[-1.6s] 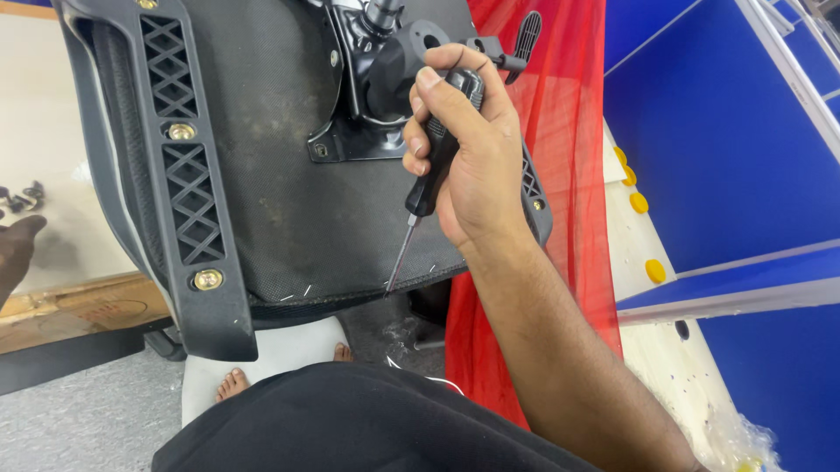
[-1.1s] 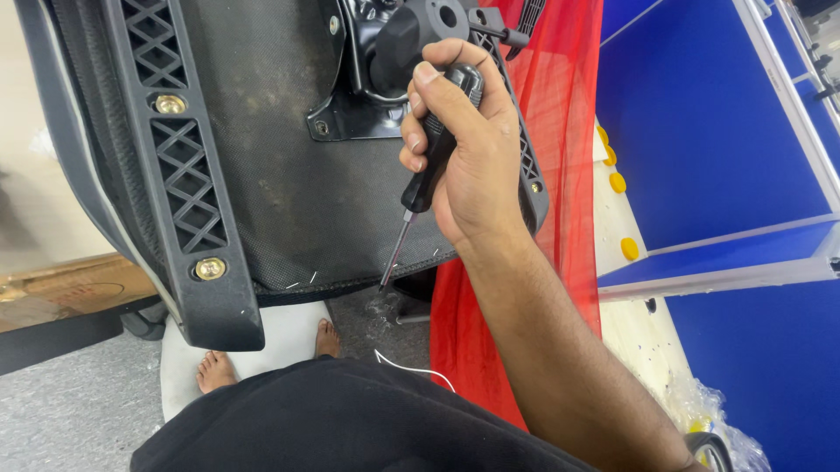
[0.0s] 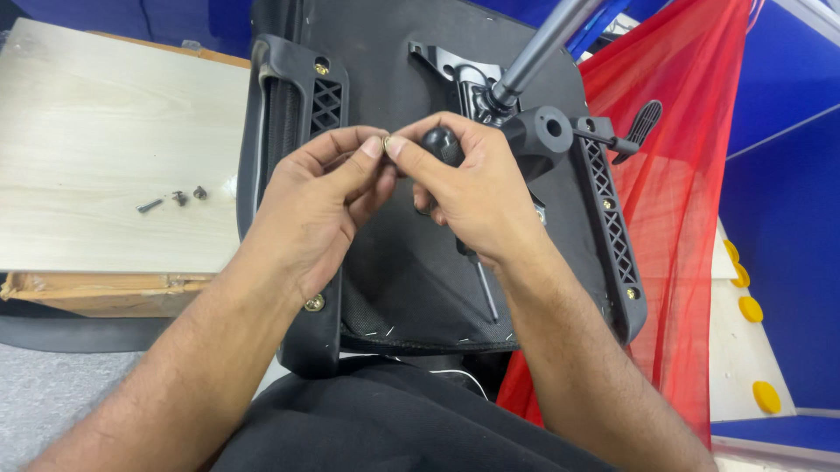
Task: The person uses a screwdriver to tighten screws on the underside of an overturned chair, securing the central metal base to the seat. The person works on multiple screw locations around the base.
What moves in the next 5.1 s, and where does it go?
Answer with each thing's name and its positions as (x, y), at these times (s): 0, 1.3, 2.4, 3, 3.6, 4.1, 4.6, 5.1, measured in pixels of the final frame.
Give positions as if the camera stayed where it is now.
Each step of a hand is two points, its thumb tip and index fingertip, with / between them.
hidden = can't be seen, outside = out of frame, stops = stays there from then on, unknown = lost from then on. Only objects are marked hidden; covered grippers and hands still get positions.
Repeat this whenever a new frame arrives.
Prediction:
black-handled screwdriver: (461, 223) (474, 255) (486, 266) (486, 265) (485, 264) (478, 257) (469, 254) (471, 258)
brass screw: (386, 142) (415, 189) (418, 197) (418, 200) (419, 195) (415, 192) (408, 185) (406, 186)
left hand: (379, 143)/(392, 140) (403, 198)/(412, 186) (409, 198)/(414, 189) (409, 205)/(414, 195) (409, 206)/(412, 193) (398, 210)/(397, 197) (389, 207)/(388, 189) (394, 197)/(392, 178)
right hand: (398, 146)/(396, 152) (417, 189)/(416, 199) (423, 198)/(422, 208) (425, 198)/(425, 208) (426, 192)/(428, 204) (423, 190)/(424, 198) (414, 183)/(422, 196) (410, 183)/(421, 198)

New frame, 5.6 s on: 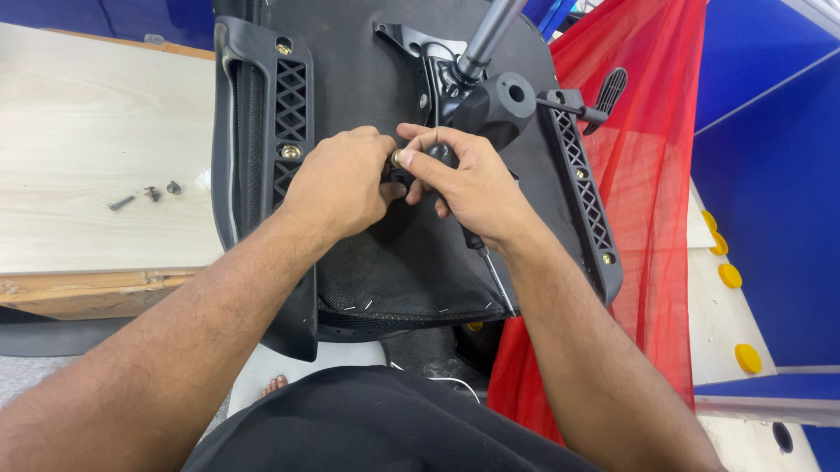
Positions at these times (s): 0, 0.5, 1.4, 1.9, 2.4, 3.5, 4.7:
black-handled screwdriver: (470, 233) (477, 227) (469, 238) (469, 241) (462, 242) (519, 76) (489, 83)
brass screw: (398, 157) (407, 152) (397, 173) (401, 176) (395, 167) (404, 165) (403, 173)
right hand: (408, 154)/(406, 161) (412, 152)/(413, 158) (403, 168)/(403, 179) (407, 174)/(404, 182) (404, 172)/(407, 175) (551, 46)/outside (503, 41)/outside

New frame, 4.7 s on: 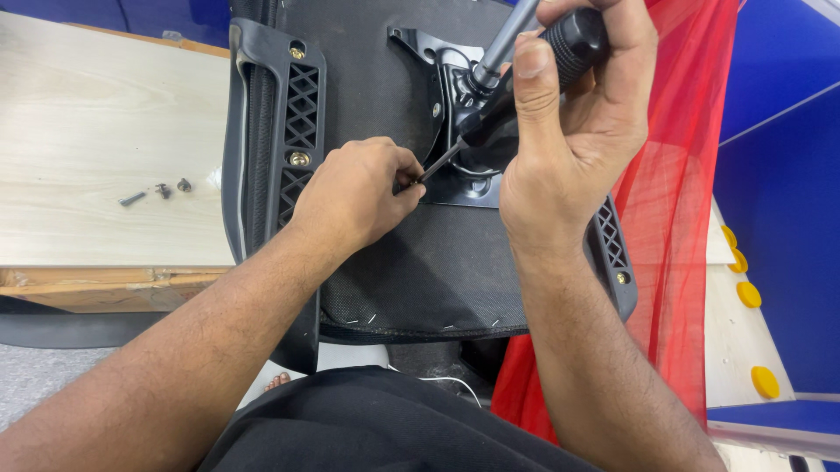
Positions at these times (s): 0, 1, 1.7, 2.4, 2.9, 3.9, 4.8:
black-handled screwdriver: (509, 100) (522, 90) (505, 83) (494, 86) (504, 99) (509, 91) (512, 90)
left hand: (415, 193)/(413, 181) (421, 193)/(416, 180) (418, 193)/(413, 180) (421, 194)/(418, 181) (420, 190)/(416, 177) (434, 189)/(421, 181) (427, 186)/(416, 172)
right hand: (526, 57)/(573, 14) (507, 71)/(582, 26) (512, 80)/(576, 26) (486, 70)/(547, 14) (499, 85)/(579, 28) (491, 89)/(550, 25) (480, 114)/(543, 49)

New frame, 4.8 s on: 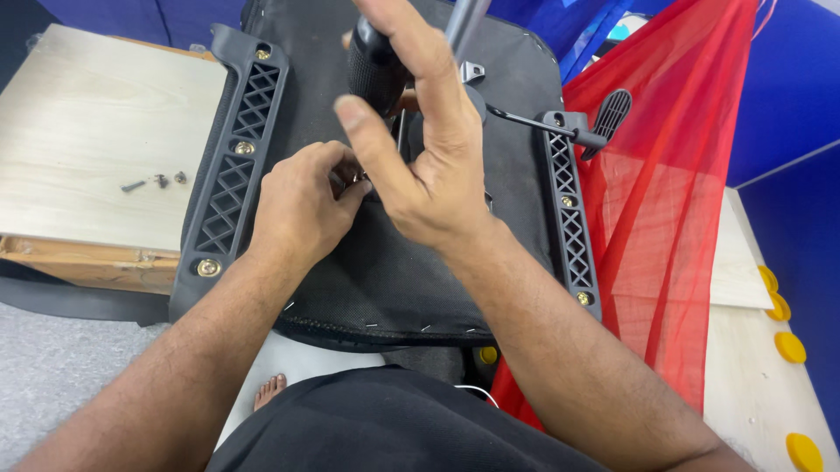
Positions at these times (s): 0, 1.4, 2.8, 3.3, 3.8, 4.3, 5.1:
black-handled screwdriver: (374, 79) (385, 61) (405, 66) (363, 55) (394, 69) (552, 64) (499, 138)
black metal chair base mechanism with lever: (409, 134) (409, 134) (409, 134) (409, 134) (409, 134) (409, 134) (436, 126)
right hand: (352, 105)/(389, 32) (355, 92)/(399, 4) (381, 98)/outside (337, 109)/outside (353, 103)/(389, 2) (544, 13)/outside (447, 159)/(443, 66)

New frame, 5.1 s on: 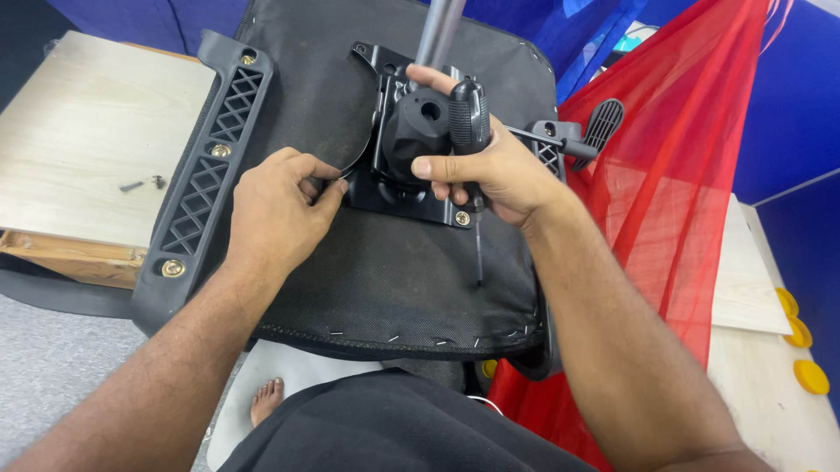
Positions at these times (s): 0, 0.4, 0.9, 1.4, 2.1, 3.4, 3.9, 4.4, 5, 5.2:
black-handled screwdriver: (471, 151) (450, 126) (449, 116) (528, 87) (611, 129) (622, 138) stops
right hand: (415, 171)/(415, 78) (416, 180)/(398, 110) (422, 163)/(410, 107) (490, 131)/(479, 80) (576, 109)/(588, 116) (588, 117)/(602, 127) (586, 110)/(600, 114) stops

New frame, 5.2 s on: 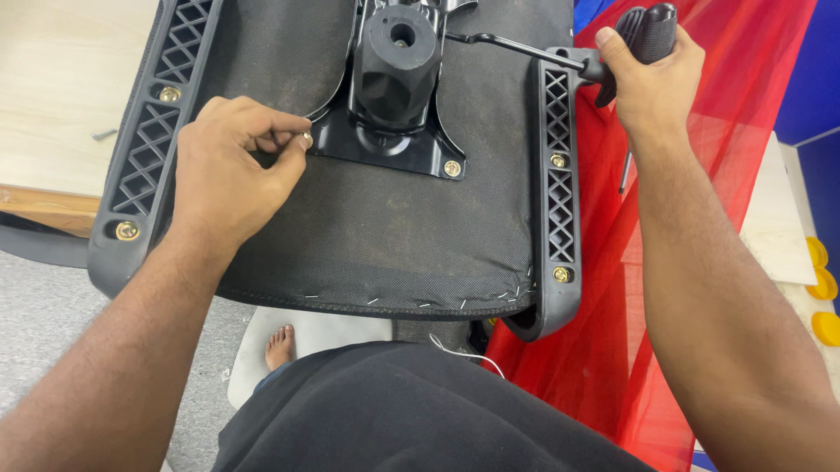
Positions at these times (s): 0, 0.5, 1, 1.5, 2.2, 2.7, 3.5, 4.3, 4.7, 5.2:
left hand: (304, 140)/(303, 127) (301, 137)/(303, 118) (300, 140)/(306, 125) (302, 140)/(296, 104) (305, 139)/(303, 122) (305, 141)/(299, 122) (309, 137)/(297, 128) (302, 132)/(308, 122) (305, 135)/(303, 127) (304, 139)/(302, 120)

